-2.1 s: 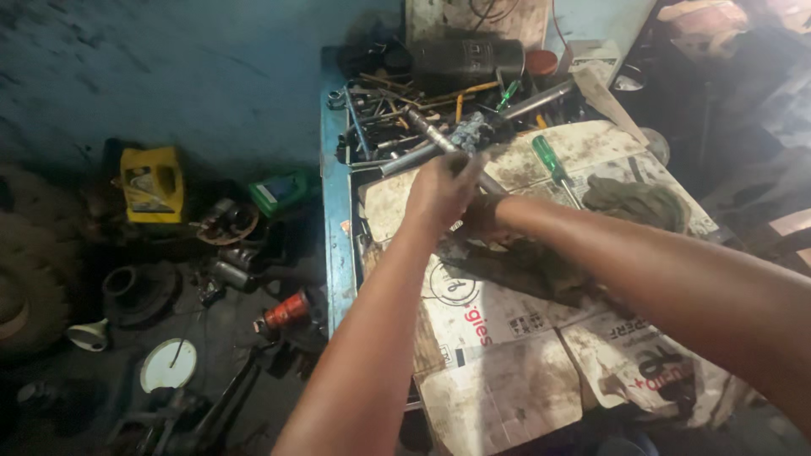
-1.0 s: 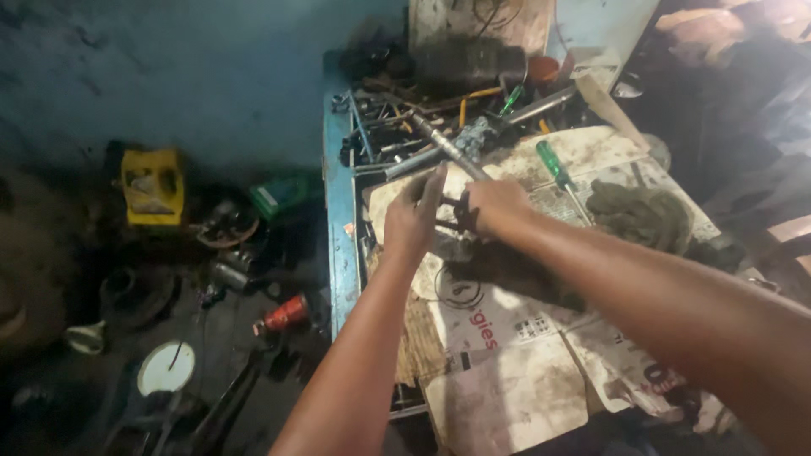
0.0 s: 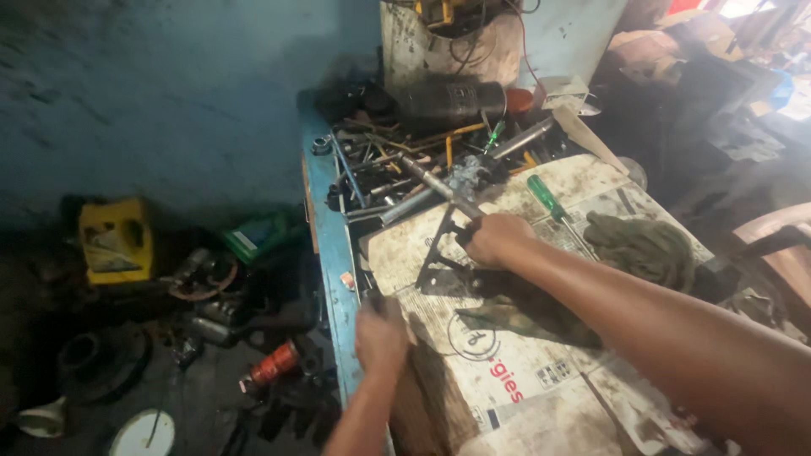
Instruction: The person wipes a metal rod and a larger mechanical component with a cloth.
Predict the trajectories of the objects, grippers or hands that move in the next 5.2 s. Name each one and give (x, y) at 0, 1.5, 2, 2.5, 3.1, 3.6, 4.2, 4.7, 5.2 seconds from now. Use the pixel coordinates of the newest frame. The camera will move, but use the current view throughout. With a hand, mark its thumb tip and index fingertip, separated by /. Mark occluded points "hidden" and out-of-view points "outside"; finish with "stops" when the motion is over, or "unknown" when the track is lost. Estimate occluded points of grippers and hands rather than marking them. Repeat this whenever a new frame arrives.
dark metal plate with protruding bolts: (441, 251) (418, 244) (407, 242) (406, 243) (410, 255) (427, 253) (426, 253) (433, 262) (421, 265)
left hand: (393, 299)/(374, 303) (403, 383)/(393, 332) (399, 381)/(395, 336) (392, 406)/(383, 377) (416, 190)/(414, 198) (416, 195)/(424, 218) (406, 199)/(418, 217) (418, 201)/(428, 228) (391, 210)/(403, 224)
right hand: (473, 245)/(478, 240) (438, 246)/(450, 243) (432, 247)/(441, 245) (435, 250)/(443, 249) (415, 272)/(430, 275) (426, 270)/(435, 278) (449, 264)/(450, 252) (454, 288)/(466, 277) (443, 279)/(458, 264)

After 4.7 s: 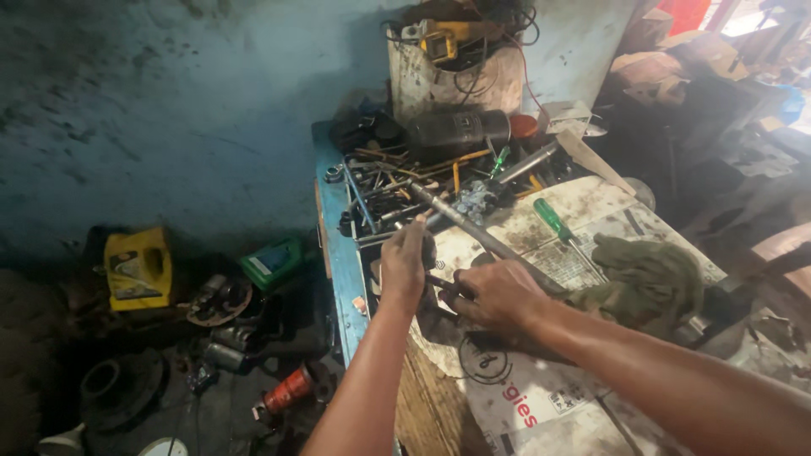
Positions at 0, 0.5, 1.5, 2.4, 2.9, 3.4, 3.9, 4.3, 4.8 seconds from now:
dark metal plate with protruding bolts: (432, 279) (421, 282) (439, 288) (435, 293) (433, 290) (435, 290) (446, 301) (465, 295) (478, 294)
left hand: (416, 220)/(427, 246) (390, 229)/(403, 242) (401, 265)/(422, 260) (409, 246)/(422, 246) (412, 248)/(423, 251) (414, 248)/(418, 246) (434, 259)/(443, 264) (472, 252)/(467, 259) (469, 252)/(466, 265)
right hand: (454, 304)/(465, 292) (442, 295)/(457, 279) (467, 265)/(467, 256) (455, 282)/(462, 316) (446, 289)/(455, 301) (449, 283)/(449, 310) (458, 306)/(467, 324) (467, 329)/(454, 326) (490, 292)/(497, 296)

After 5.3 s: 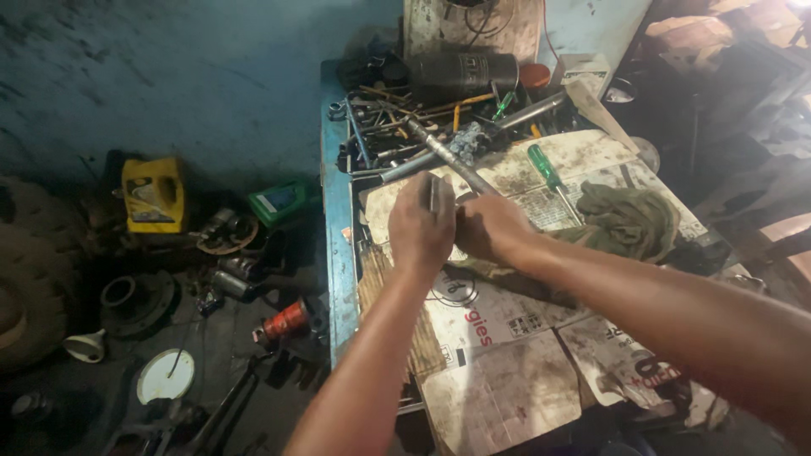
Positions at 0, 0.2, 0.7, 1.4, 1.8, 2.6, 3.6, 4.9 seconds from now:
dark metal plate with protruding bolts: (455, 225) (442, 233) (440, 232) (410, 242) (410, 232) (412, 224) (414, 226) (441, 244)
left hand: (448, 179)/(440, 187) (432, 183)/(432, 200) (446, 190)/(442, 194) (374, 175)/(391, 186) (375, 170)/(389, 181) (380, 169)/(392, 177) (391, 171)/(407, 181) (464, 186)/(462, 190)
right hand: (457, 229)/(468, 235) (459, 232)/(470, 240) (448, 263)/(452, 271) (430, 255)/(446, 241) (441, 251)/(448, 258) (442, 252)/(454, 250) (447, 245)/(452, 258) (476, 245)/(463, 241)

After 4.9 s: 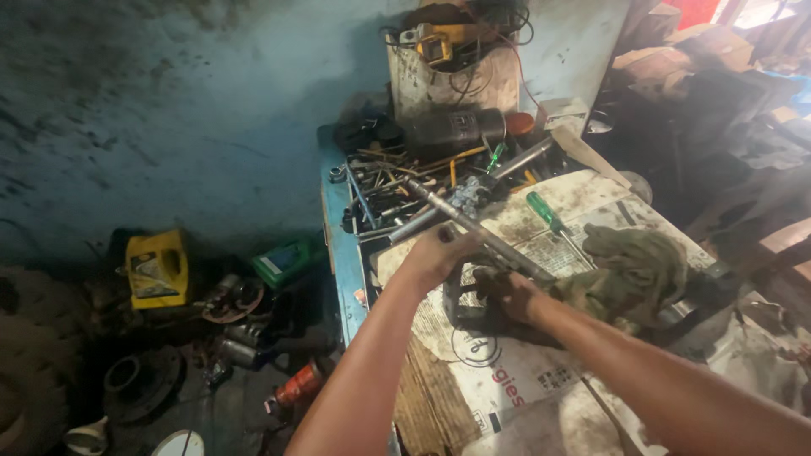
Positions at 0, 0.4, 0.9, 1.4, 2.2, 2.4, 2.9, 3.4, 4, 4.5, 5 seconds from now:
dark metal plate with protruding bolts: (456, 289) (450, 286) (435, 277) (440, 279) (440, 275) (445, 277) (461, 275) (461, 272) (442, 275) (438, 274) (433, 275)
left hand: (476, 232)/(471, 233) (445, 227)/(441, 229) (422, 220)/(428, 225) (434, 222)/(438, 222) (429, 232)/(425, 224) (438, 231)/(438, 231) (453, 231)/(443, 225) (448, 241)/(440, 227) (424, 230)/(424, 232) (427, 239)/(425, 236) (419, 231)/(420, 233)
right hand: (490, 284)/(476, 281) (477, 314)/(477, 294) (457, 267)/(463, 249) (465, 272)/(484, 265) (469, 261)/(467, 257) (471, 271)/(476, 273) (467, 272)/(475, 268) (466, 269)/(465, 257) (453, 272)/(456, 245) (451, 245)/(470, 277) (447, 241)/(464, 284)

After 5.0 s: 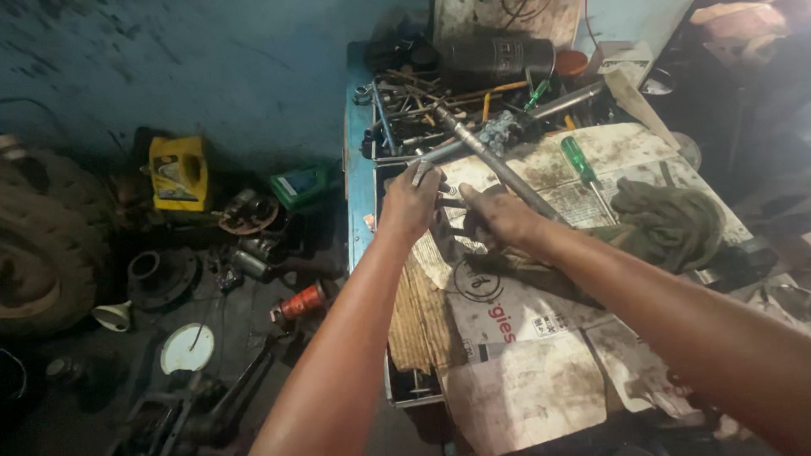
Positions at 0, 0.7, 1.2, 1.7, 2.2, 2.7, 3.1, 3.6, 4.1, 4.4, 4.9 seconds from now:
dark metal plate with protruding bolts: (444, 220) (446, 216) (432, 215) (424, 215) (416, 233) (420, 234) (421, 227) (424, 227) (427, 232) (433, 231) (433, 228)
left hand: (436, 173)/(437, 176) (438, 190)/(441, 177) (431, 160)/(431, 157) (399, 180)/(407, 182) (405, 226)/(404, 211) (402, 221)/(401, 209) (416, 218)/(404, 211) (418, 228)/(410, 218) (417, 242)/(410, 229) (415, 238)/(405, 235) (413, 239)/(406, 235)
right hand: (463, 187)/(473, 235) (463, 212)/(478, 191) (456, 206)/(467, 186) (429, 185)/(449, 178) (416, 223)/(433, 217) (436, 221)/(442, 207) (432, 216)/(443, 207) (443, 220)/(438, 209) (443, 220)/(450, 209) (450, 220)/(455, 217) (444, 218)/(449, 210)

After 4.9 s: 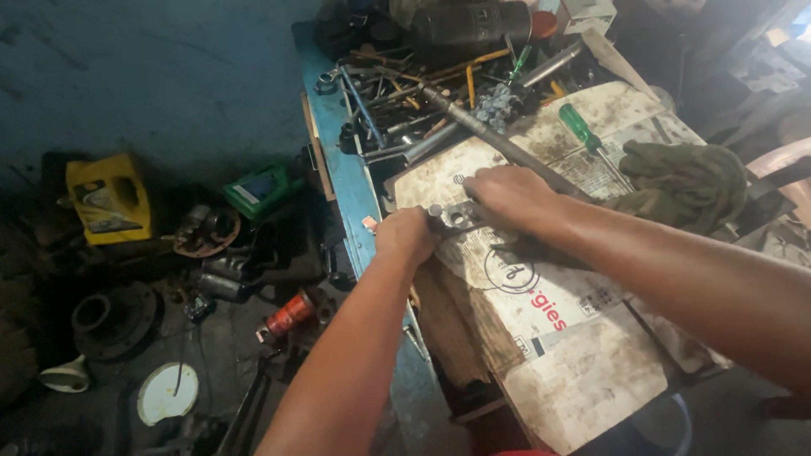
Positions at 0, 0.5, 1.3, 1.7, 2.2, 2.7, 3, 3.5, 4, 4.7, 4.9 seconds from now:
left hand: (432, 232)/(420, 230) (436, 231)/(419, 224) (439, 227)/(422, 221) (440, 232)/(422, 224) (441, 233)/(423, 225) (443, 241)/(427, 230) (442, 240)/(428, 231) (444, 236)/(427, 227) (441, 240)/(427, 228) (454, 214)/(431, 212) (452, 208)/(429, 216)
right hand: (473, 206)/(474, 196) (477, 208)/(472, 204) (471, 203)/(496, 198) (464, 216)/(479, 194) (471, 211)/(495, 206) (469, 211)/(497, 204) (482, 215)/(492, 208) stops

